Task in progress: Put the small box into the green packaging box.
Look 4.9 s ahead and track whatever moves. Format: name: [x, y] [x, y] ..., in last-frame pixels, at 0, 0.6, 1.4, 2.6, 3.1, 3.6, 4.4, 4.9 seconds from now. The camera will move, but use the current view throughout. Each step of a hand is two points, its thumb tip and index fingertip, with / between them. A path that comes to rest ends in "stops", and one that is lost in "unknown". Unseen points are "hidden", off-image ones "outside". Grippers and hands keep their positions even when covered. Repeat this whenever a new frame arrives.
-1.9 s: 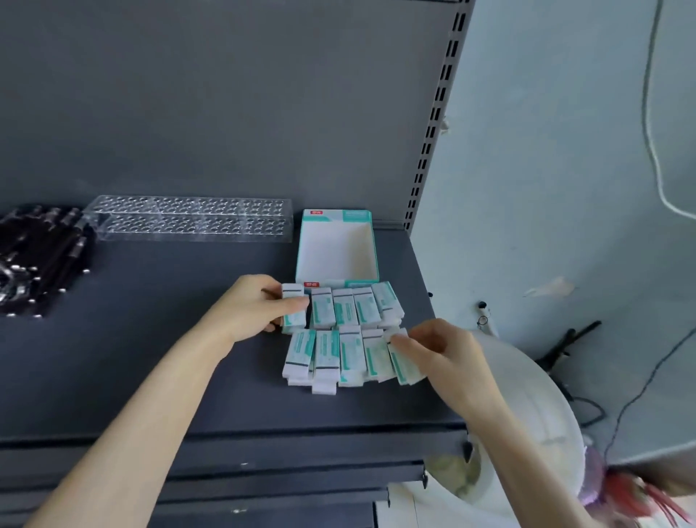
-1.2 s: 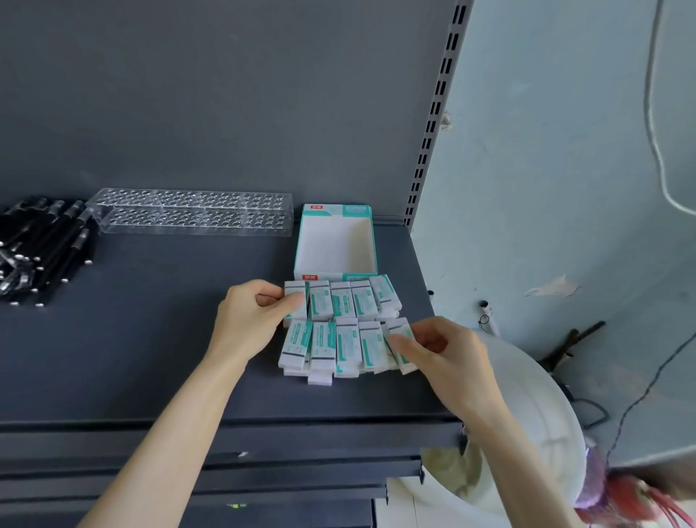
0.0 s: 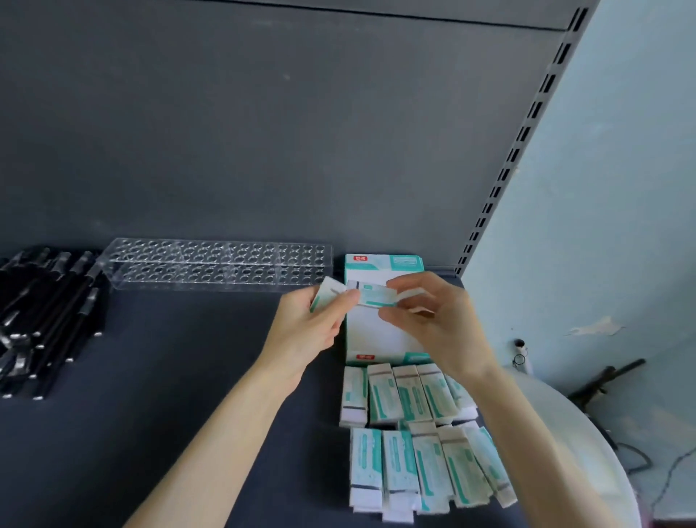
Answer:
small white and teal box: [328, 295] [318, 291] [321, 299] [340, 294] [384, 294] [402, 286] [400, 286] [406, 287]
left hand: [357, 291]/[340, 314] [340, 275]/[336, 301] [325, 289]/[333, 296] [344, 288]/[339, 271] [360, 310]/[349, 283] [362, 317]/[354, 283] [366, 330]/[348, 284] [352, 344]/[350, 333]
right hand: [380, 311]/[386, 289] [370, 301]/[373, 278] [380, 292]/[376, 280] [368, 275]/[366, 281] [392, 306]/[393, 293] [415, 286]/[406, 284] [412, 282]/[403, 284] [443, 328]/[434, 327]

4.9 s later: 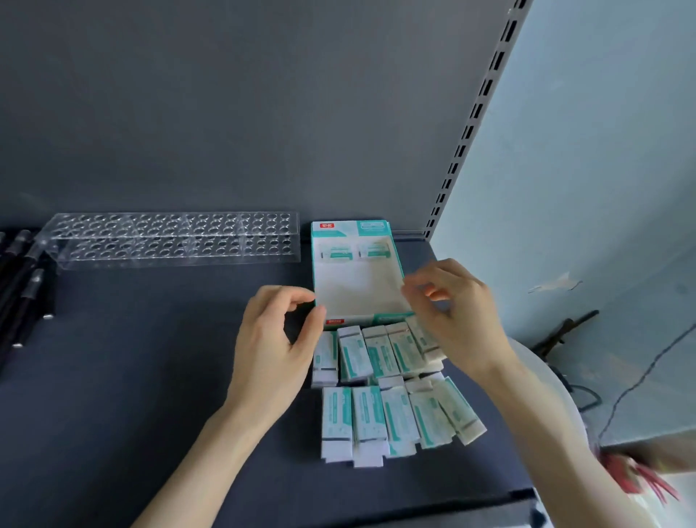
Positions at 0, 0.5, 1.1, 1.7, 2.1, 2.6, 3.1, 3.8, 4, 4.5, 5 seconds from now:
small white and teal box: [460, 409] [446, 398] [452, 401] [401, 317] [343, 272] [341, 265] stops
small white and teal box: [337, 420] [332, 411] [326, 410] [334, 349] [285, 279] [290, 279] [295, 271] [311, 268] [317, 268] [335, 271] [342, 271]
left hand: [319, 310]/[318, 299] [346, 397]/[321, 394] [339, 404]/[329, 423] [371, 336]/[368, 379] [323, 281]/[322, 296] [307, 275]/[305, 276] [299, 267]/[302, 278] [308, 274]/[310, 253] [311, 276]/[307, 263] [317, 280]/[319, 265] [321, 281]/[320, 268]
right hand: [409, 289]/[401, 288] [451, 401]/[449, 397] [456, 401]/[457, 398] [399, 324]/[400, 298] [345, 276]/[346, 262] [345, 268]/[345, 256] [348, 265]/[341, 262] [325, 262]/[325, 253] [330, 265]/[335, 258] [348, 272]/[347, 265] [356, 279]/[348, 256]

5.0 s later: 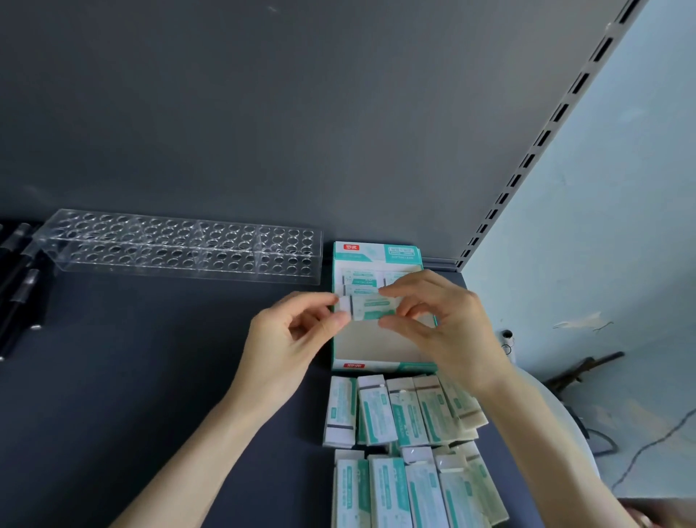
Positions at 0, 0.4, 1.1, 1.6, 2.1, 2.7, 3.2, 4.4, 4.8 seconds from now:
small white and teal box: [368, 307] [404, 299] stops
small white and teal box: hidden hidden hidden [466, 507] [466, 506] [480, 491] [418, 399] [362, 312] [362, 313]
small white and teal box: [389, 492] [389, 492] [389, 492] [389, 492] [386, 485] [387, 472] [348, 373] [319, 307] [340, 310]
left hand: [344, 318]/[343, 302] [363, 353]/[341, 280] [363, 346]/[341, 281] [383, 448]/[360, 436] [403, 508]/[372, 487] [391, 488]/[373, 513] [399, 391]/[395, 390] [315, 308]/[336, 312] [336, 311]/[330, 307]
right hand: [383, 318]/[377, 292] [414, 301]/[413, 283] [405, 294]/[401, 284] [480, 421]/[480, 444] [454, 520]/[459, 483] [476, 485]/[484, 495] [410, 408]/[418, 387] [364, 317]/[362, 308] [360, 327]/[356, 294]

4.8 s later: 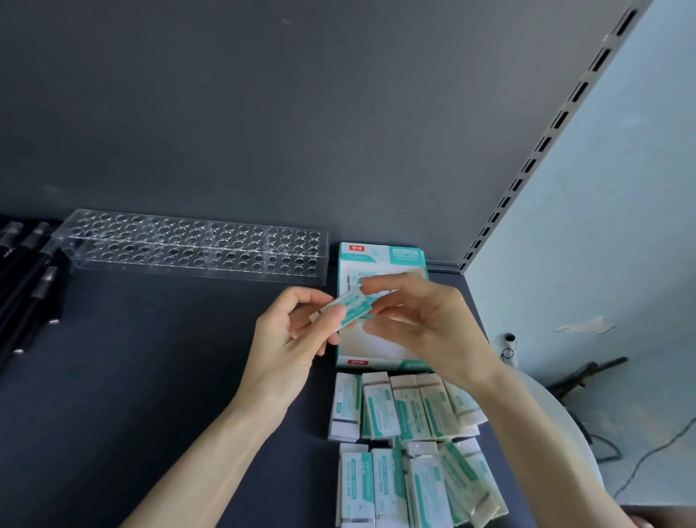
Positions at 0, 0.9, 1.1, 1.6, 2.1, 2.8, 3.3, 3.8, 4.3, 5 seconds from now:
small white and teal box: [346, 308] [412, 314] stops
small white and teal box: [468, 481] [468, 481] [468, 481] [468, 481] [468, 481] [468, 477] [488, 452] [407, 338] [377, 314] [363, 330]
small white and teal box: [357, 488] [357, 488] [357, 488] [357, 488] [357, 488] [354, 502] [356, 515] [334, 360] [315, 312] [304, 307]
left hand: [342, 309]/[337, 305] [359, 347]/[346, 290] [358, 346]/[346, 291] [353, 341]/[351, 297] [351, 431]/[352, 430] [364, 487]/[357, 471] [360, 491]/[365, 504] [375, 352]/[380, 382] [341, 305]/[335, 333] [313, 297]/[325, 297]
right hand: [365, 325]/[361, 292] [422, 319]/[416, 304] [413, 313]/[405, 314] [414, 312]/[407, 310] [499, 415]/[502, 431] [479, 487]/[473, 476] [503, 463]/[491, 449] [402, 358]/[417, 323] [384, 309]/[390, 299] [365, 317]/[376, 323]

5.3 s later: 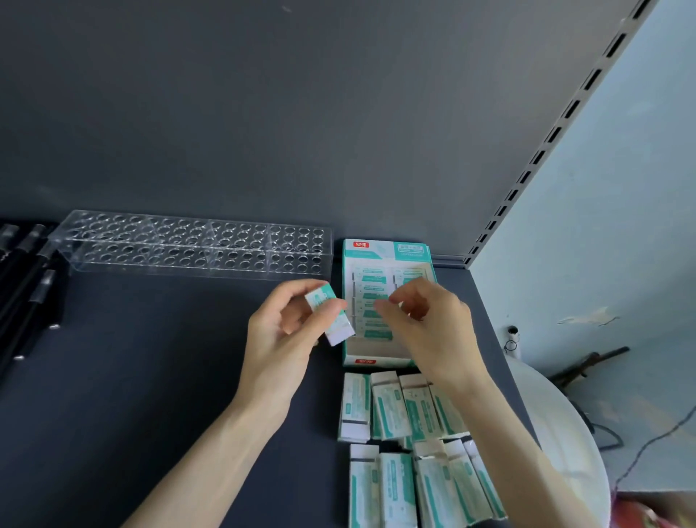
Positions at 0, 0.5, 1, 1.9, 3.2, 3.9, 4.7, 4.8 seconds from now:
small white and teal box: [329, 314] [368, 315] [421, 318] [417, 330] stops
small white and teal box: [486, 479] [486, 479] [486, 479] [486, 479] [502, 478] [439, 377] [370, 345] [370, 346]
small white and teal box: [397, 490] [397, 490] [397, 490] [397, 490] [386, 497] [346, 393] [324, 327] [324, 328]
left hand: [338, 304]/[334, 288] [365, 321]/[357, 296] [368, 341]/[353, 299] [368, 346]/[353, 295] [392, 506]/[385, 497] [344, 384]/[349, 384] [323, 320]/[327, 321] [323, 320]/[327, 322]
right hand: [377, 299]/[387, 303] [388, 330]/[393, 321] [436, 307]/[437, 298] [422, 315]/[442, 314] [501, 487]/[505, 477] [449, 382]/[448, 377] [384, 349]/[380, 343] [386, 348]/[377, 345]

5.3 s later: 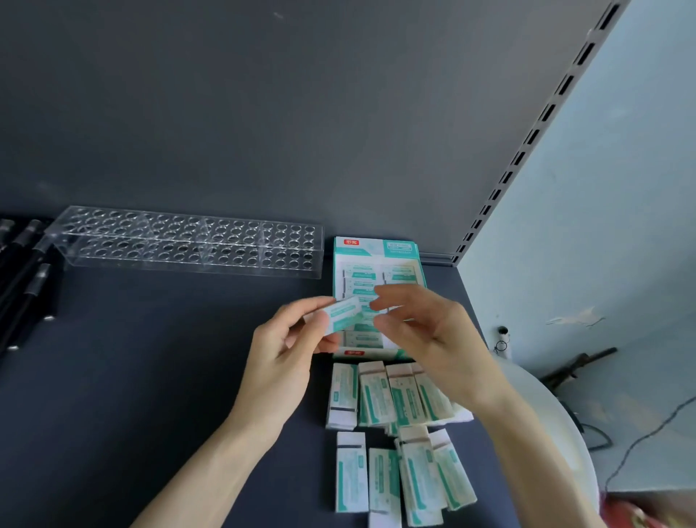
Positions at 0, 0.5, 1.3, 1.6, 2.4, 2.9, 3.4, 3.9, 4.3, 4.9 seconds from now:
small white and teal box: [336, 316] [420, 328] [412, 342] stops
small white and teal box: [457, 386] [457, 386] [457, 386] [455, 379] [428, 306] [365, 260] [353, 265] [361, 264] stops
small white and teal box: [344, 393] [344, 393] [344, 393] [343, 387] [343, 306] [315, 265] [320, 279] [327, 277] [360, 275] [400, 274]
left hand: [325, 314]/[339, 302] [356, 328]/[345, 302] [357, 347]/[341, 326] [367, 393]/[339, 369] [354, 315]/[354, 309] [354, 273]/[353, 275] [322, 274]/[331, 274] [329, 277]/[324, 266] [350, 282]/[353, 256] [364, 350]/[344, 266]
right hand: [375, 318]/[368, 296] [432, 334]/[426, 310] [442, 340]/[436, 331] [442, 376]/[445, 379] [422, 302]/[429, 277] [370, 266]/[373, 256] [367, 274]/[367, 264] [367, 271]/[363, 258] [371, 267]/[365, 269] [408, 275]/[402, 261]

